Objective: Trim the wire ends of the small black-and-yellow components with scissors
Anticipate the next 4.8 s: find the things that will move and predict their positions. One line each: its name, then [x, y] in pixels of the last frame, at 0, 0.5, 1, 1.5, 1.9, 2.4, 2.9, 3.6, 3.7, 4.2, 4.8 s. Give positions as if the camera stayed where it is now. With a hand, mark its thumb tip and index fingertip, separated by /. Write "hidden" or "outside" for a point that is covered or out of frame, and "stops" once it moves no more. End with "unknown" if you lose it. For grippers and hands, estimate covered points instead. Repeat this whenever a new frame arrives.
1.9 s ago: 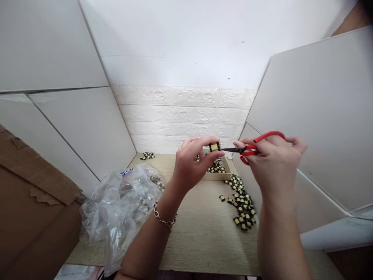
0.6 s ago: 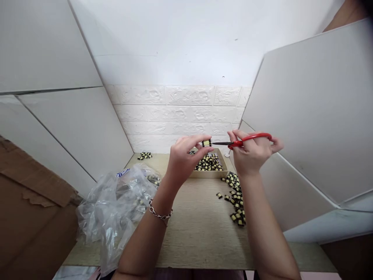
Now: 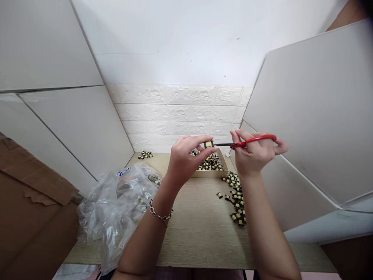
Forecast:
red-handled scissors: [243, 143] [243, 143] [242, 144] [255, 141] [247, 143] [246, 145] [247, 145] [248, 143] [246, 143] [238, 142] [247, 150]
small black-and-yellow component: [209, 144] [209, 144] [215, 149] [208, 143] [209, 143] [211, 144] [213, 144] [213, 146] [213, 146] [212, 146] [215, 149]
left hand: [217, 150]/[214, 140] [217, 151]/[213, 140] [222, 155]/[219, 144] [214, 148]/[212, 138] [214, 149]/[213, 139] [218, 151]/[217, 141] [218, 152]/[218, 141] [220, 154]/[220, 142] [220, 154]/[219, 141] [205, 141]/[218, 142] [208, 144]/[222, 145]
right hand: [233, 133]/[236, 134] [234, 133]/[236, 134] [233, 133]/[236, 134] [242, 129]/[244, 130] [238, 131]/[239, 132] [236, 133]/[239, 132] [237, 134]/[238, 133] [236, 132]/[238, 132] [235, 132]/[237, 132] [224, 136]/[224, 142] [227, 140]/[226, 146]

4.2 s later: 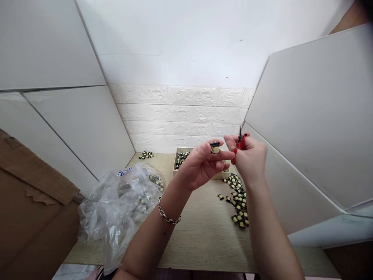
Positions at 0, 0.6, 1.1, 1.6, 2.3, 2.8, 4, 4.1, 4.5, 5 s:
red-handled scissors: [241, 144] [250, 151] [256, 159] [246, 162] [241, 161] [241, 161] [239, 164] [239, 163] stops
small black-and-yellow component: [216, 148] [218, 150] [222, 154] [212, 147] stops
left hand: [209, 143]/[221, 144] [212, 145]/[225, 147] [219, 150]/[231, 152] [213, 153]/[217, 141] [214, 156]/[216, 142] [214, 155]/[216, 141] [216, 153]/[214, 141] stops
right hand: [227, 137]/[226, 143] [230, 141]/[229, 147] [228, 150]/[226, 145] [235, 163]/[242, 170] [232, 163]/[252, 175] [232, 163]/[252, 175] [229, 165]/[247, 178] [230, 165]/[247, 177] [232, 163]/[242, 174] [234, 163]/[243, 175]

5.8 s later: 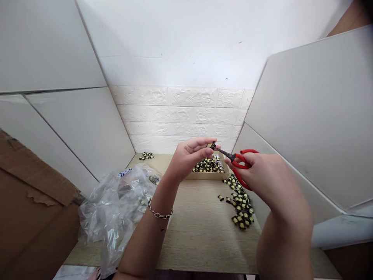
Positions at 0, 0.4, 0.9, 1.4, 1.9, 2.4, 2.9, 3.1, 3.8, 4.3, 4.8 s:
red-handled scissors: [238, 160] [237, 161] [239, 161] [237, 162] [239, 160] [250, 159] [255, 158] [255, 158] [252, 160] [248, 154] [238, 155]
small black-and-yellow component: [211, 146] [211, 146] [212, 147] [210, 146] [211, 147] [211, 148] [223, 153] [223, 153] [224, 156] [212, 143] [208, 143]
left hand: [213, 151]/[216, 141] [213, 150]/[216, 141] [214, 151]/[217, 141] [213, 151]/[217, 142] [213, 151]/[216, 142] [206, 143]/[214, 144] [215, 143]/[226, 154] [216, 144]/[225, 151] [221, 149]/[224, 157] [215, 149]/[215, 139] [212, 150]/[212, 138]
right hand: [232, 162]/[246, 176] [231, 163]/[244, 176] [232, 164]/[245, 176] [230, 165]/[243, 176] [231, 162]/[245, 175] [231, 158]/[250, 174] [229, 152]/[230, 147] [229, 153]/[229, 149] [229, 152]/[230, 156] [232, 155]/[248, 167] [231, 157]/[244, 166]

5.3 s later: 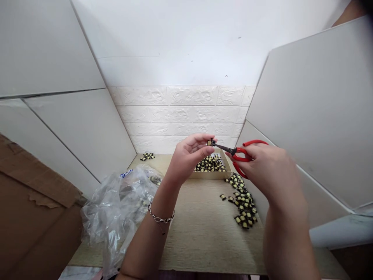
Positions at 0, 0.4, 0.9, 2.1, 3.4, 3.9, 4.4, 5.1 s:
right hand: [234, 155]/[243, 162] [232, 156]/[238, 159] [231, 155]/[237, 160] [229, 157]/[244, 168] [231, 158]/[245, 170] [231, 158]/[246, 170] [231, 158]/[247, 171] [233, 159]/[244, 172]

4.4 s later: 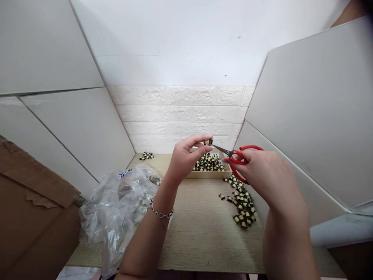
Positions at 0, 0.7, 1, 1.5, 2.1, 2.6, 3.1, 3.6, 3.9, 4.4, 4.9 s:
red-handled scissors: [236, 157] [237, 157] [236, 157] [233, 157] [236, 153] [239, 159] [236, 160] [235, 160] [234, 160] [239, 154] [226, 154]
left hand: [212, 148]/[213, 138] [214, 147]/[214, 139] [213, 146]/[214, 139] [210, 145]/[212, 139] [212, 148]/[212, 139] [210, 147]/[209, 138] [211, 147]/[210, 138] [211, 147]/[210, 138] [210, 146]/[209, 137] [210, 145]/[209, 138] [210, 142]/[214, 147]
right hand: [230, 158]/[246, 171] [231, 159]/[243, 171] [230, 158]/[242, 171] [226, 158]/[237, 171] [232, 155]/[239, 168] [230, 161]/[250, 177] [228, 162]/[244, 176] [230, 163]/[242, 177] [228, 163]/[239, 176] [226, 155]/[235, 165] [218, 153]/[213, 140]

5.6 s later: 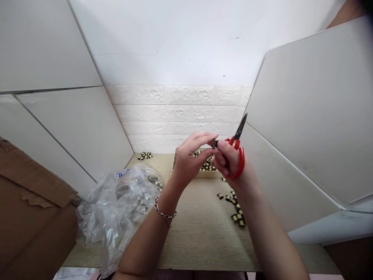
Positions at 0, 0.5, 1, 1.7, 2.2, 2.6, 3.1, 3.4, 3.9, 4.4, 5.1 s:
red-handled scissors: [236, 145] [236, 147] [243, 147] [244, 147] [241, 146] [240, 145] [250, 145] [250, 146] [249, 147] [248, 146] [233, 154]
small black-and-yellow component: [214, 145] [211, 145] [213, 148] [218, 151] [220, 149] [220, 148] [218, 151] [222, 154] [224, 155] [225, 154] [216, 148]
left hand: [217, 152]/[220, 134] [215, 153]/[218, 137] [209, 144]/[220, 150] [213, 146]/[222, 155] [222, 152]/[228, 148] [222, 154]/[227, 147] [212, 145]/[223, 152] [218, 152]/[229, 154] [225, 158]/[234, 152] [227, 158]/[233, 152] [211, 142]/[221, 146]
right hand: [218, 141]/[225, 160] [216, 144]/[222, 161] [219, 144]/[224, 162] [221, 147]/[227, 164] [220, 148]/[227, 162] [220, 150]/[227, 162] [225, 146]/[230, 161] [226, 148]/[233, 163] [225, 148]/[235, 165] [225, 149]/[235, 164] [212, 151]/[209, 144]

